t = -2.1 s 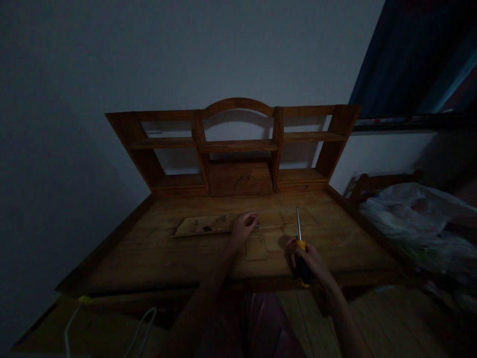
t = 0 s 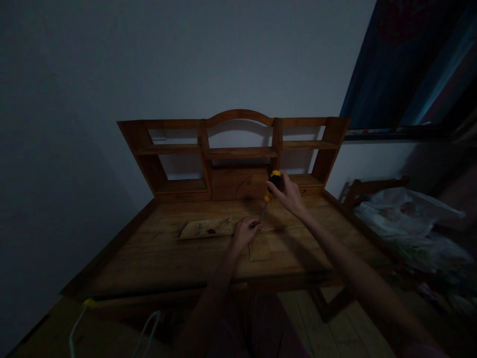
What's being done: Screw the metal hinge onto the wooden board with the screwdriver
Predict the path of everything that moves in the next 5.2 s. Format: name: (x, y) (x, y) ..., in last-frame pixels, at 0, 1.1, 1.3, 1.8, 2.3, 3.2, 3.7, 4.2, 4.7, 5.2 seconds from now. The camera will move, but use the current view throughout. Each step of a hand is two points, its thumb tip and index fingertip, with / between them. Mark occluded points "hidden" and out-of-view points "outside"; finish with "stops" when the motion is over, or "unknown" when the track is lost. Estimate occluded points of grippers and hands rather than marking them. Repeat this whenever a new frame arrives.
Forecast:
yellow and black screwdriver: (268, 196) (262, 199) (260, 201) (260, 202) (261, 202) (260, 204) (260, 204) (261, 202) stops
left hand: (261, 225)/(260, 223) (260, 225)/(260, 221) (260, 225)/(260, 221) (260, 225)/(260, 222) (261, 229)/(260, 222) (260, 229)/(260, 221) (261, 228)/(260, 221) (259, 219)/(254, 210) (271, 188)/(260, 185) (269, 190)/(260, 186)
right hand: (268, 184)/(274, 180) (261, 189)/(263, 184) (258, 190)/(257, 176) (256, 187)/(256, 181) (259, 189)/(254, 181) (255, 190)/(257, 180) (257, 188)/(258, 181) (270, 189)/(269, 174) (260, 230)/(267, 210) (259, 232)/(264, 215)

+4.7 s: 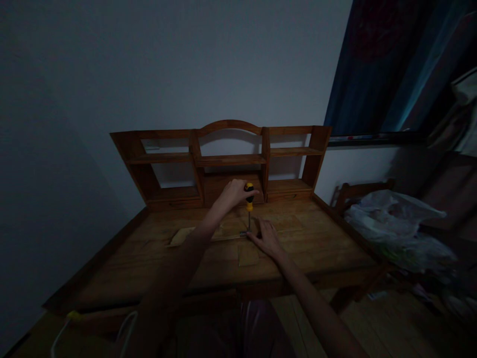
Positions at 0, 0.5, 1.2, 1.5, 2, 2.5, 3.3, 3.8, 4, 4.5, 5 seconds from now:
left hand: (259, 193)/(248, 191) (256, 196)/(248, 192) (255, 199)/(259, 194) (254, 200)/(256, 191) (258, 197)/(253, 187) (258, 194)/(256, 185) (263, 190)/(248, 184) (265, 193)/(249, 189) stops

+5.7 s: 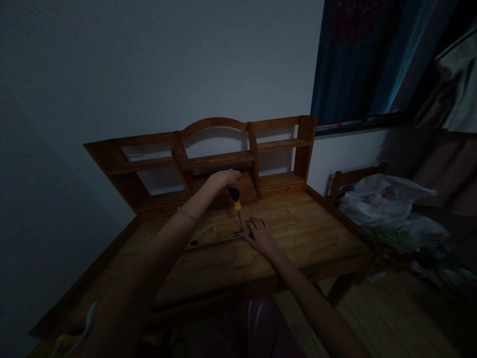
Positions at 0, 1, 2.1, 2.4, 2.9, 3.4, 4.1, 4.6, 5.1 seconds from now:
left hand: (240, 192)/(237, 189) (239, 191)/(239, 190) (242, 195)/(242, 191) (239, 190)/(240, 191) (241, 184)/(241, 178) (230, 235)/(234, 228) (231, 238)/(235, 230) (232, 241)/(238, 232) (235, 243)/(241, 234)
right hand: (243, 235)/(246, 222) (243, 235)/(247, 222) (243, 235)/(246, 222) (242, 237)/(246, 222) (238, 200)/(235, 188) (232, 197)/(233, 188) (228, 193)/(234, 189) (226, 193)/(229, 187) (230, 191)/(230, 188)

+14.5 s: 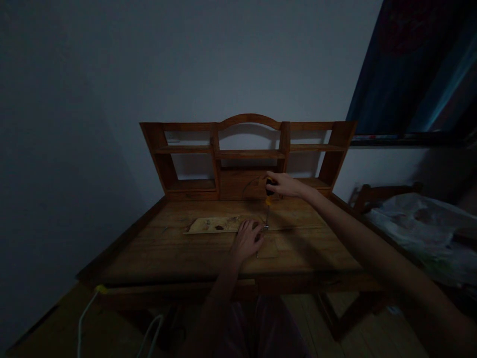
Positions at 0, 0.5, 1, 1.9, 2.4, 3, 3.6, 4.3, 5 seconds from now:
yellow and black screwdriver: (268, 201) (267, 201) (269, 198) (285, 199) (295, 207) (293, 213) (296, 211) (282, 219) (283, 218)
left hand: (262, 235)/(267, 226) (261, 236)/(267, 226) (262, 235)/(267, 225) (256, 231)/(261, 220) (257, 231)/(260, 221) (254, 232)/(260, 221) (257, 229)/(259, 221) (258, 230)/(259, 221) (266, 258)/(258, 239)
right hand: (267, 186)/(264, 180) (261, 189)/(267, 181) (266, 185)/(271, 183) (290, 208)/(286, 207) (283, 216)/(288, 214) (279, 220)/(283, 214) (281, 217)/(286, 217) (276, 222)/(280, 231) (277, 221)/(280, 229)

